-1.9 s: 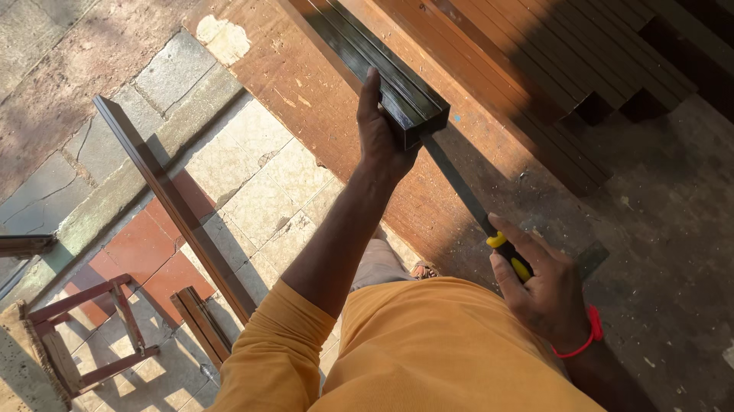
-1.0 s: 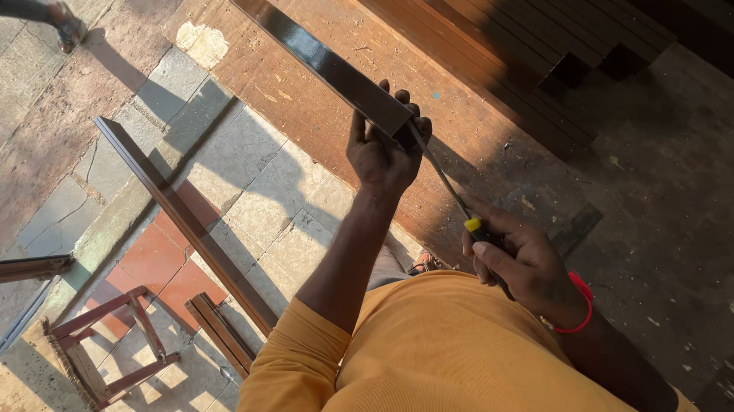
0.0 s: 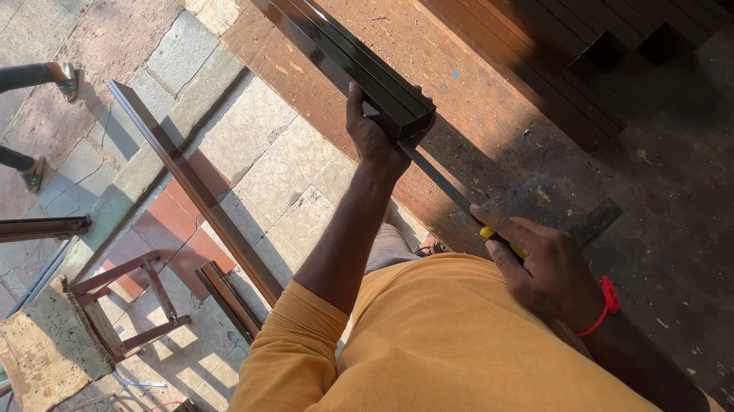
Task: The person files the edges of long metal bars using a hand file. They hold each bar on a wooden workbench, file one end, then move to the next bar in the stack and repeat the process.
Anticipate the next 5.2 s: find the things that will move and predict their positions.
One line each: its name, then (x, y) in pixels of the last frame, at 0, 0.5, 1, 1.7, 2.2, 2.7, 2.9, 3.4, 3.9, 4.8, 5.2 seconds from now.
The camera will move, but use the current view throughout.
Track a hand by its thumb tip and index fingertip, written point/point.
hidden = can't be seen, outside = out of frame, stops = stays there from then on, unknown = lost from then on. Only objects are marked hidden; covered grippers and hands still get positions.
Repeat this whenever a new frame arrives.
hand file with yellow and black handle: (462, 203) (480, 193) (470, 177) (464, 171) (459, 143) (468, 181) (475, 120) (466, 207) (445, 185) (452, 176) (464, 182)
long brown grooved metal bar: (312, 32) (314, 25) (317, 22) (319, 25) (314, 18) (320, 22) (311, 14) (323, 49) (320, 48) stops
left hand: (351, 85)/(401, 82) (398, 85)/(413, 97) (402, 83)/(417, 106) (396, 87)/(414, 112) (396, 88)/(400, 110) (391, 87)/(421, 110) (393, 88)/(418, 105) (348, 100)/(403, 91) (355, 96)/(407, 98) (345, 99)/(400, 93) (351, 102)/(405, 98)
right hand: (493, 244)/(478, 208) (512, 244)/(501, 205) (489, 214)/(478, 177) (481, 210)/(472, 171) (476, 187)/(470, 147) (490, 230)/(482, 189) (486, 158)/(484, 122) (499, 250)/(488, 219) (460, 207)/(448, 177) (474, 194)/(457, 171) (475, 188)/(458, 170)

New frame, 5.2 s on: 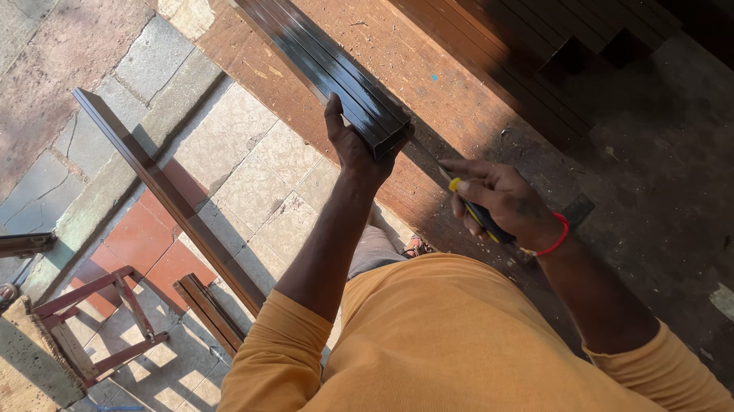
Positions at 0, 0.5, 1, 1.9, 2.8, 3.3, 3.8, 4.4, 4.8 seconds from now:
hand file with yellow and black handle: (447, 176) (459, 205) (438, 192) (439, 200) (534, 125) (569, 154) (553, 146) (537, 174) (457, 141)
long brown grooved metal bar: (292, 40) (306, 47) (309, 44) (302, 33) outside (332, 11) outside outside (272, 0)
left hand: (332, 97)/(387, 92) (329, 95)/(385, 91) (373, 95)/(401, 91) (363, 100)/(405, 96) (486, 90)/(498, 89) (535, 75)/(537, 80) (480, 74)/(483, 77) (354, 103)/(348, 93) (352, 105)/(346, 102)
right hand: (459, 181)/(441, 164) (475, 219)/(455, 197) (450, 205)/(432, 182) (440, 198)/(421, 183) (519, 182)/(543, 138) (560, 187)/(586, 141) (546, 170)/(561, 140) (512, 195)/(542, 168) (416, 170)/(441, 147)

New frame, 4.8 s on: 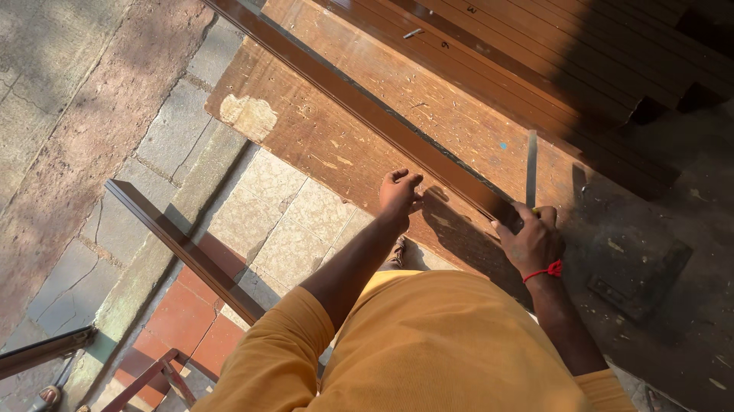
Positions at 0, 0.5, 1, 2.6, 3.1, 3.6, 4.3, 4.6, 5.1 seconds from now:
hand file with yellow and black handle: (531, 197) (550, 191) (544, 211) (513, 186) (513, 186) (513, 186) (513, 186) (526, 199) (541, 217)
long brown grooved metal bar: (338, 92) (350, 93) (336, 94) (423, 81) stops
long brown grooved metal bar: hidden hidden hidden outside outside outside (458, 74) (325, 135) (312, 103)
left hand: (419, 174)/(407, 170) (413, 173)/(411, 175) (383, 147)/(370, 93) unknown
right hand: (496, 230)/(518, 205) (528, 221)/(543, 204) (523, 236)/(537, 221) outside outside outside (571, 271)/(594, 209) (468, 238)/(465, 176) (535, 219)/(552, 197)

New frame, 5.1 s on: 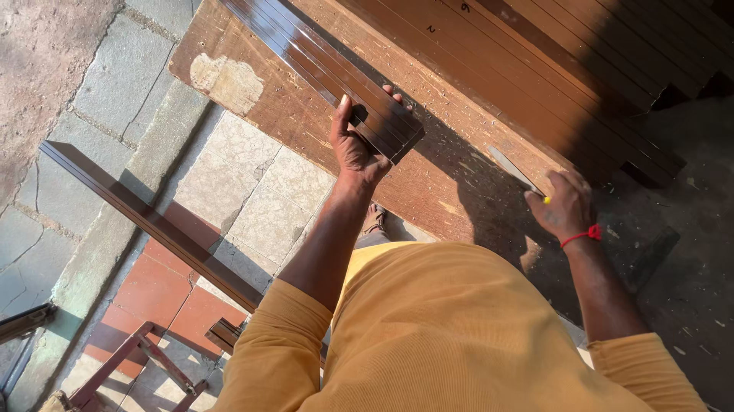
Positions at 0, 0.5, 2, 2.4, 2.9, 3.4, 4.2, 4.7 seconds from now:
hand file with yellow and black handle: (534, 189) (526, 199) (441, 144) (427, 151) (506, 184) (507, 220) (501, 224) (499, 221)
long brown grooved metal bar: (300, 48) (324, 27) (322, 26) (320, 30) (315, 10) (288, 8) (310, 18) (263, 12)
left hand: (344, 96)/(377, 85) (384, 75)/(398, 86) (362, 91)/(405, 75) (356, 91)/(402, 70) (367, 67)/(396, 53) (345, 76)/(401, 54) (422, 96)/(447, 79) (362, 72)/(390, 58)
right hand: (526, 189)/(544, 168) (529, 217)/(534, 193) (466, 182)/(461, 152) (457, 190)/(451, 164) (510, 226)/(516, 185) (519, 250)/(514, 212) (505, 234)/(488, 199) (506, 239)/(491, 201)

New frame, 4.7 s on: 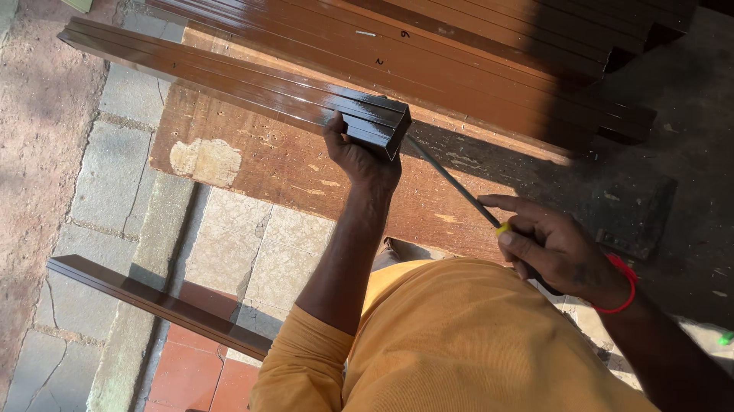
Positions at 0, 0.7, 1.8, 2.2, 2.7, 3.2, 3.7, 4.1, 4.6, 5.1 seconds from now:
hand file with yellow and black handle: (486, 214) (456, 197) (443, 211) (439, 202) (413, 188) (422, 191) (443, 190) (424, 183) (441, 213) (422, 206)
long brown grooved metal bar: (235, 80) (273, 78) (282, 88) (277, 94) (274, 97) (263, 100) (271, 96) (261, 103) (275, 97) (253, 99)
left hand: (332, 111)/(356, 93) (356, 97)/(373, 102) (351, 124)/(358, 120) (347, 122)/(354, 118) (344, 126)/(336, 125) (332, 131)/(342, 128) (334, 131)/(332, 129) (328, 132)/(335, 132) (327, 119)/(339, 113) (331, 125)/(348, 116)
right hand: (499, 230)/(477, 198) (481, 224)/(459, 194) (447, 223)/(420, 196) (467, 226)/(442, 199) (426, 201)/(405, 179) (430, 198)/(413, 177) (441, 192)/(421, 178) (436, 187)/(417, 175) (459, 222)/(438, 207) (425, 208)/(409, 194)

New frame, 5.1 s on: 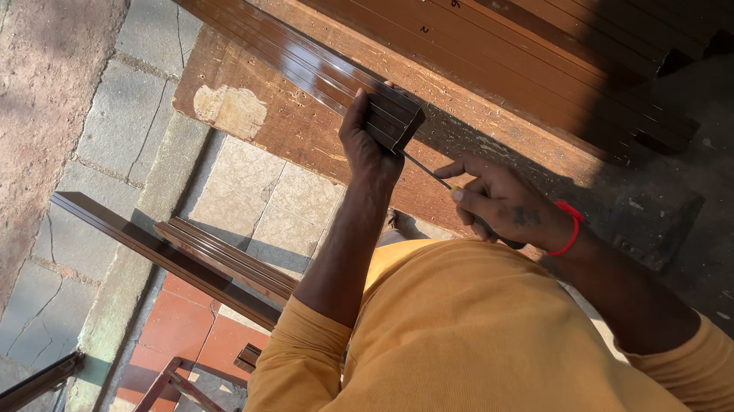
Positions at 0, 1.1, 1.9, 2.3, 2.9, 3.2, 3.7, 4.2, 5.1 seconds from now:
hand file with yellow and black handle: (453, 190) (530, 109) (505, 115) (551, 124) (602, 93) (630, 62) (659, 66) (572, 83) (550, 112)
long brown grooved metal bar: (287, 51) (310, 32) (307, 29) (310, 26) (315, 40) (320, 44) (305, 43) (314, 49) (326, 48)
left hand: (365, 91)/(384, 84) (432, 60)/(454, 55) (499, 30)/(515, 36) (497, 35)/(511, 38) (499, 71)/(512, 70) (507, 96)/(516, 95) (500, 104)/(501, 101) (503, 118)/(505, 117) (503, 121)/(505, 118)
right hand: (457, 192)/(440, 176) (531, 155)/(543, 112) (510, 161)/(517, 113) (548, 159)/(562, 109) (557, 127)/(613, 76) (565, 107)/(652, 39) (602, 122)/(666, 40) (554, 143)/(601, 71) (562, 156)/(574, 113)

